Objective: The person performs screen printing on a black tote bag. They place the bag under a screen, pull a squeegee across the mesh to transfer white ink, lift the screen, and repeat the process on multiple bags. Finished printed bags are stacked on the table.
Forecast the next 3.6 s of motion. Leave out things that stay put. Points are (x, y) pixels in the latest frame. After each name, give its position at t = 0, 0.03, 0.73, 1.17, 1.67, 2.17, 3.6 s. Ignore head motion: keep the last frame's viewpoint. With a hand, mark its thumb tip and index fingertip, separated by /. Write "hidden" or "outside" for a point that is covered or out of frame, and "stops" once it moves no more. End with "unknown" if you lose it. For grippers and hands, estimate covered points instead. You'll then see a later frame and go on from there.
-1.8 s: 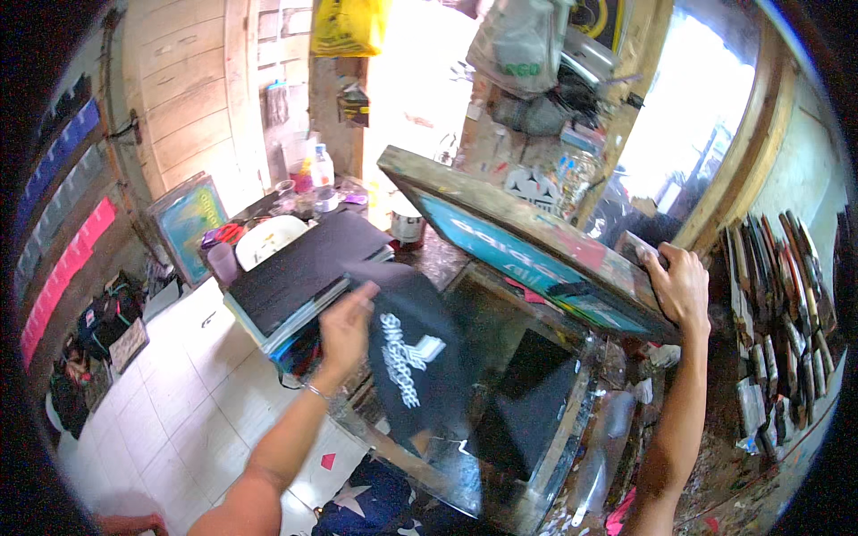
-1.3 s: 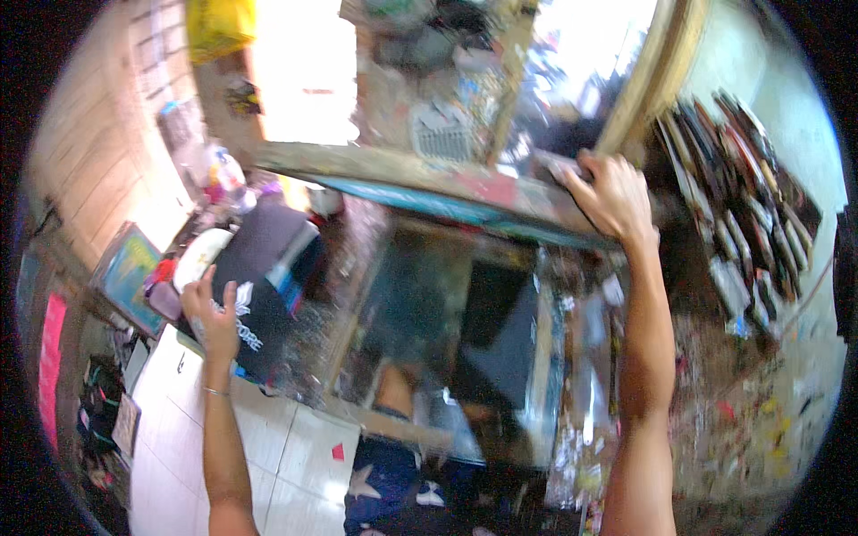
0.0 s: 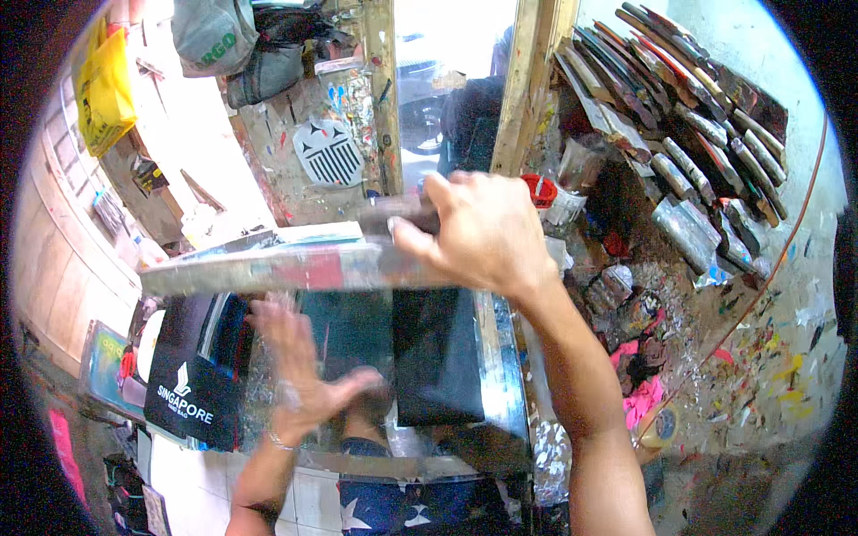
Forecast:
wooden screen printing frame with teal mesh: (351, 252) (350, 263) (366, 337) (367, 336) (369, 338) (364, 336) (365, 214)
wooden-handled squeegee: (409, 214) (405, 231) (430, 376) (424, 299) (426, 308) (431, 393) hidden
black tote bag: (437, 355) (437, 355) hidden hidden hidden hidden (375, 350)
left hand: (369, 369)/(320, 311) (346, 346)/(264, 286) (373, 435)/(358, 413) (370, 441)/(357, 421) (368, 444)/(355, 423) (376, 431)/(355, 408) (319, 316)/(312, 295)
right hand: (399, 230)/(445, 207) (401, 249)/(445, 222) (454, 380)/(453, 368) (441, 304)/(436, 296) (444, 304)/(440, 294) (447, 398)/(452, 386) (420, 89)/(446, 88)

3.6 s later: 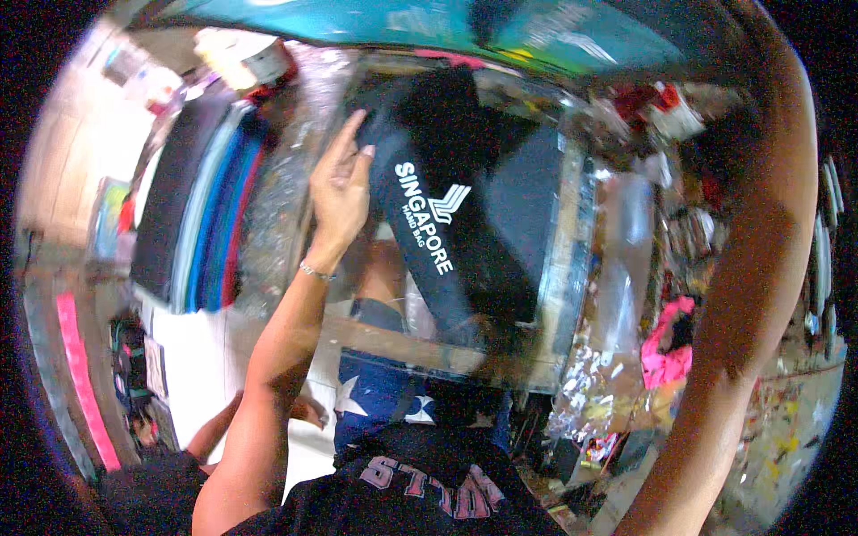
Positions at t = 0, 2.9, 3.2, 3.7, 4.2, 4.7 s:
wooden screen printing frame with teal mesh: (469, 27) hidden (431, 187) (419, 184) stops
wooden-handled squeegee: hidden hidden (485, 267) (480, 285) (515, 119) (481, 258)
black tote bag: (440, 214) (176, 245) stops
left hand: (363, 151)/(358, 123) (350, 114)/(284, 13) (377, 303)/(371, 271) (390, 312)/(383, 282) stops

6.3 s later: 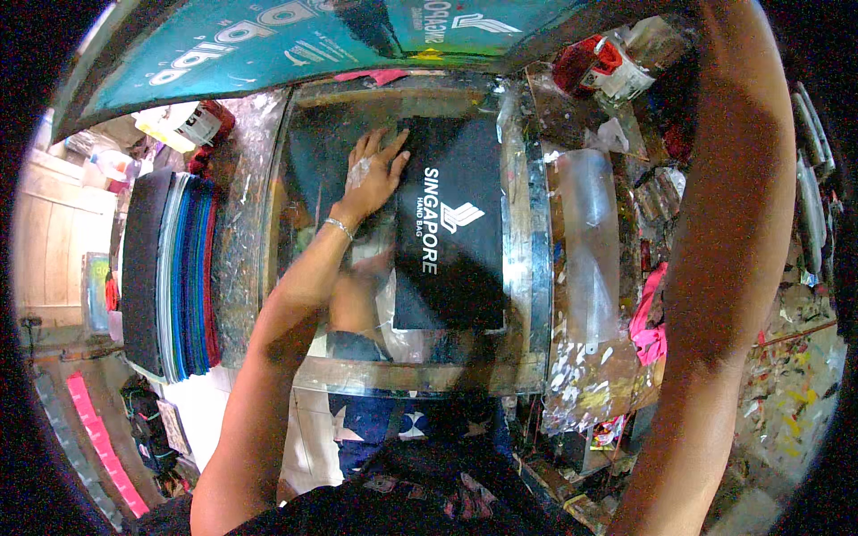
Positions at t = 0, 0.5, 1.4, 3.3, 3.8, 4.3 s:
wooden screen printing frame with teal mesh: hidden (347, 27) (326, 23) hidden (349, 90) (357, 212)
black tote bag: (450, 222) (450, 223) (155, 290) (162, 301) stops
left hand: (408, 159)/(408, 137) (412, 159)/(410, 146) (112, 313)/(103, 306) unknown

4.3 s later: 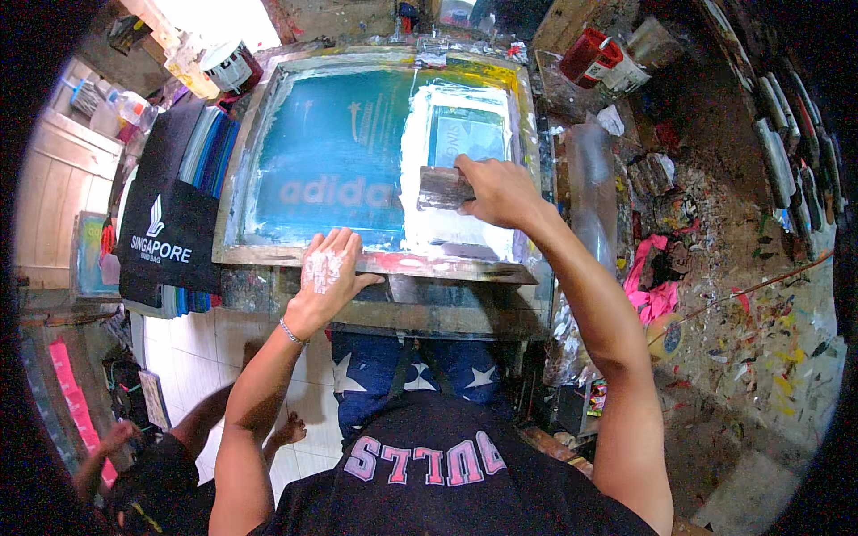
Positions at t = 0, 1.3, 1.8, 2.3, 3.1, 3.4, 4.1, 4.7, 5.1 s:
wooden screen printing frame with teal mesh: (382, 158) (387, 165) (375, 131) (420, 3) outside outside (394, 145) (388, 163) (383, 166)
wooden-handled squeegee: (453, 188) (455, 187) (469, 178) hidden hidden hidden (458, 202) (453, 229) (464, 81)
black tote bag: (466, 179) (466, 179) (466, 179) (466, 179) (277, 177) (164, 245) (168, 265) stops
left hand: (372, 280)/(355, 251) (371, 288)/(353, 261) (362, 238)/(327, 195) (420, 111)/(417, 91) (207, 190)/(189, 169) (107, 257)/(95, 246) (334, 259)/(327, 218) (355, 285)/(345, 258) (353, 290)/(343, 261)
right hand: (465, 202)/(468, 178) (475, 185)/(473, 179) (485, 204)/(511, 171) outside outside outside (472, 217)/(497, 195) (485, 233)/(477, 222) (483, 88)/(474, 78)

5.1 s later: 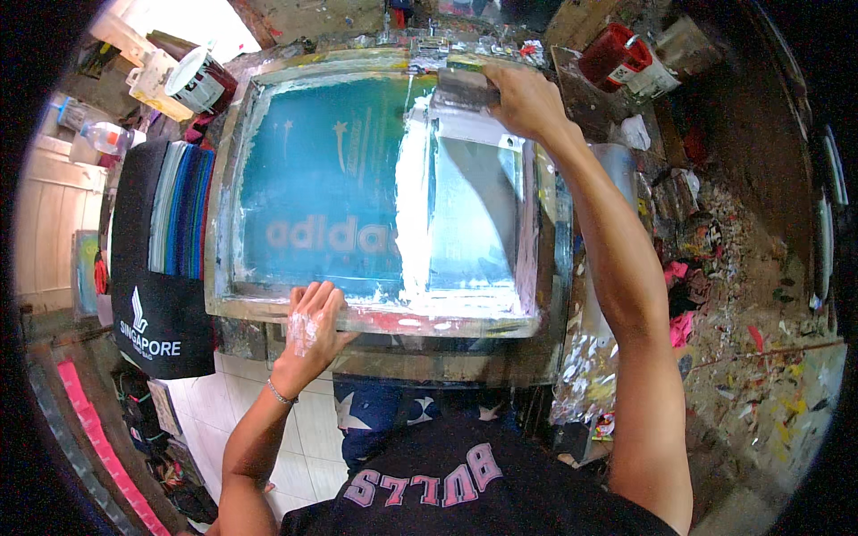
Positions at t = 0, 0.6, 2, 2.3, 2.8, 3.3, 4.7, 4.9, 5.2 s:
wooden screen printing frame with teal mesh: (378, 194) (385, 192) outside outside (319, 33) (438, 41) hidden (345, 62) (400, 197)
wooden-handled squeegee: (469, 88) (460, 276) hidden hidden outside hidden hidden hidden (464, 257)
black tote bag: hidden hidden (465, 218) (206, 251) (156, 303) stops
left hand: (352, 333)/(339, 307) (355, 321)/(339, 299) (408, 160)/(411, 147) (139, 280)/(122, 263) (136, 254)/(65, 257) (416, 275)/(412, 201) (410, 274)/(411, 204) (390, 234)/(295, 154) (312, 301)/(303, 267)
right hand: (493, 97)/(482, 84) (488, 272)/(486, 265) unknown

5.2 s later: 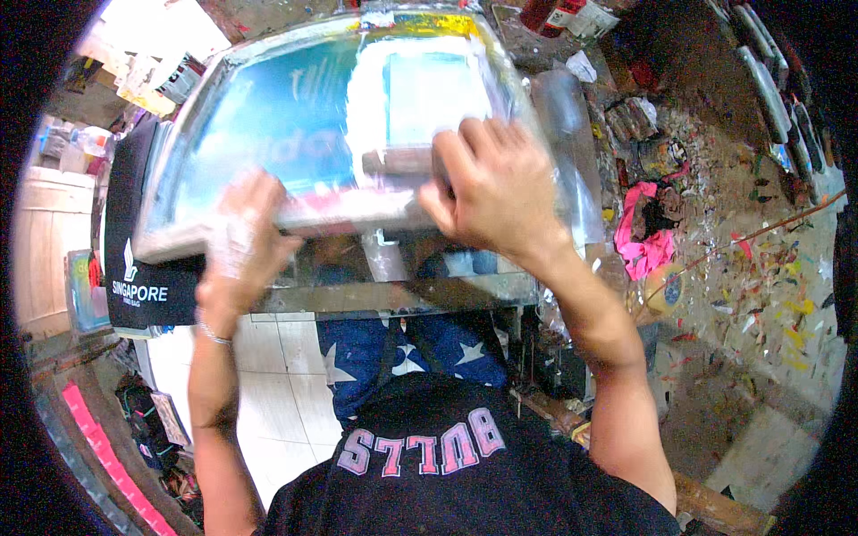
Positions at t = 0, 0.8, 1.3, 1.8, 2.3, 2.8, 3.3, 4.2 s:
wooden screen printing frame with teal mesh: (349, 121) (343, 142) (345, 143) (333, 139) (308, 2) hidden hidden outside
wooden-handled squeegee: (409, 161) (415, 92) (411, 106) (420, 194) hidden hidden hidden hidden
black tote bag: (430, 145) (430, 145) (430, 145) (430, 145) (430, 145) (430, 145) (360, 147) (117, 275)
left hand: (283, 238)/(271, 200) (340, 270)/(320, 247) (341, 270)/(320, 247) (344, 258)/(316, 228) (239, 38)/(220, 22) (391, 92)/(391, 71) (298, 114)/(290, 91) (366, 219)/(346, 156)
right hand: (432, 180)/(454, 155) (438, 97)/(430, 86) (430, 105)/(427, 92) (440, 204)/(443, 183) outside unknown

